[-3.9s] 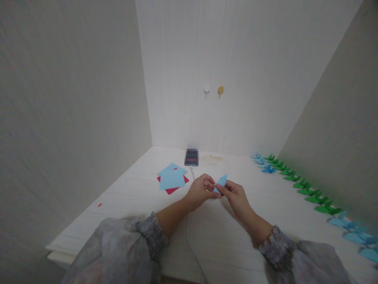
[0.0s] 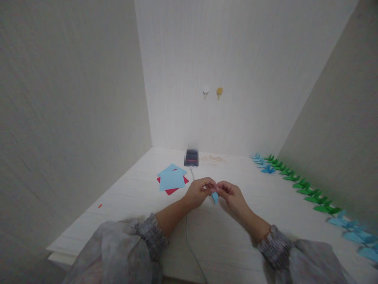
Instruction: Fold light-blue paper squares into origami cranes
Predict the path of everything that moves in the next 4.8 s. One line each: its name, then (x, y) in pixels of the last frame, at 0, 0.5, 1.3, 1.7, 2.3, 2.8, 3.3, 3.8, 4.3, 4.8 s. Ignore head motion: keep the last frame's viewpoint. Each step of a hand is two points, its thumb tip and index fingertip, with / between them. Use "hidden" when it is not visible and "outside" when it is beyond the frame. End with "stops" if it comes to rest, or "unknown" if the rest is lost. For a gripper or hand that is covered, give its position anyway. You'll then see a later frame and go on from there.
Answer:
light-blue origami crane: (215, 196) (213, 190) (217, 182) (215, 181) stops
left hand: (217, 190)/(218, 189) (212, 184)/(211, 179) (213, 183)/(210, 183) (217, 188)/(213, 180) (213, 185)/(212, 183) (214, 186)/(211, 179) (215, 187)/(212, 183) (216, 189)/(213, 184) (214, 186)/(209, 181) (214, 186)/(211, 182)
right hand: (215, 188)/(216, 191) (215, 185)/(212, 186) (219, 183)/(218, 183) (217, 186)/(220, 180) (218, 188)/(217, 184) stops

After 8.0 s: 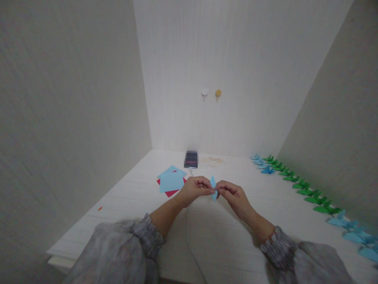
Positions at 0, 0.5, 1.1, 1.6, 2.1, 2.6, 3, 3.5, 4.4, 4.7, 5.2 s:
left hand: (214, 193)/(212, 189) (214, 191)/(208, 183) (213, 189)/(204, 178) (212, 186)/(215, 186) (213, 187)/(215, 184) (212, 186)/(209, 180) (213, 189)/(211, 183) (212, 189)/(211, 186) (213, 189)/(210, 184) (213, 189)/(208, 186) (211, 187)/(205, 184)
right hand: (219, 190)/(216, 191) (217, 190)/(219, 182) (217, 189)/(222, 180) (216, 187)/(212, 185) (216, 187)/(219, 184) (216, 186)/(218, 183) (217, 188)/(217, 184) (218, 190)/(216, 188) stops

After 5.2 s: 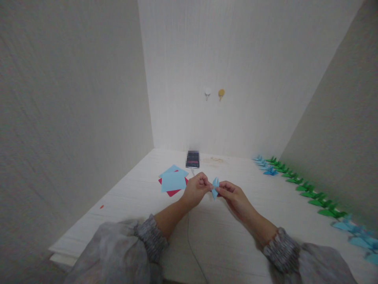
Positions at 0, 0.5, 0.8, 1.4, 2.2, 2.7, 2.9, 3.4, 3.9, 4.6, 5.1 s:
light-blue origami crane: (215, 188) (216, 188) (214, 186) (214, 191) (215, 193) (216, 194) (214, 193) (215, 198) (215, 198) (213, 194) (215, 196)
left hand: (213, 187)/(207, 184) (216, 188)/(207, 182) (217, 189)/(207, 181) (217, 194)/(209, 184) (218, 196)/(210, 184) (218, 197)/(211, 184) (216, 197)/(209, 184) (219, 200)/(212, 188) (219, 200)/(210, 186) (216, 195)/(208, 183) (218, 195)/(218, 195)
right hand: (218, 189)/(217, 188) (218, 190)/(220, 191) (218, 188)/(217, 190) (219, 187)/(218, 188) (221, 186)/(219, 188) (222, 186)/(222, 189) (225, 182)/(221, 184) (218, 188)/(218, 192) (217, 189)/(218, 197) (218, 189)/(215, 188) (222, 186)/(218, 189)

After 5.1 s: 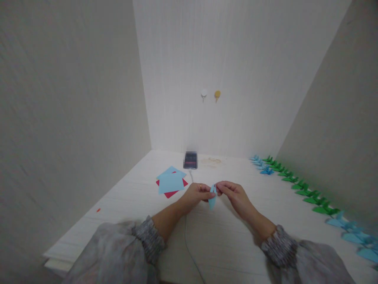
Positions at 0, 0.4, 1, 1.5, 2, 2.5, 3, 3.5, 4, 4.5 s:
right hand: (220, 186)/(216, 189) (215, 192)/(215, 193) (218, 187)/(214, 188) (218, 192)/(216, 191) stops

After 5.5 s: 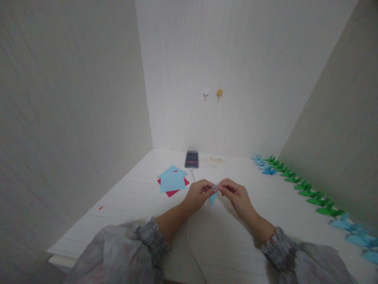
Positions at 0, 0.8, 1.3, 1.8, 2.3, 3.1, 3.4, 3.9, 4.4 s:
left hand: (217, 189)/(216, 190) (219, 194)/(217, 192) (217, 192)/(213, 184) (218, 193)/(215, 195) (215, 196)/(212, 199) (213, 191)/(211, 195) stops
right hand: (220, 187)/(219, 190) (219, 188)/(220, 191) (219, 186)/(221, 189) (217, 189)/(216, 191) (218, 189)/(215, 200) (221, 191)/(221, 198) (223, 192)/(224, 200) stops

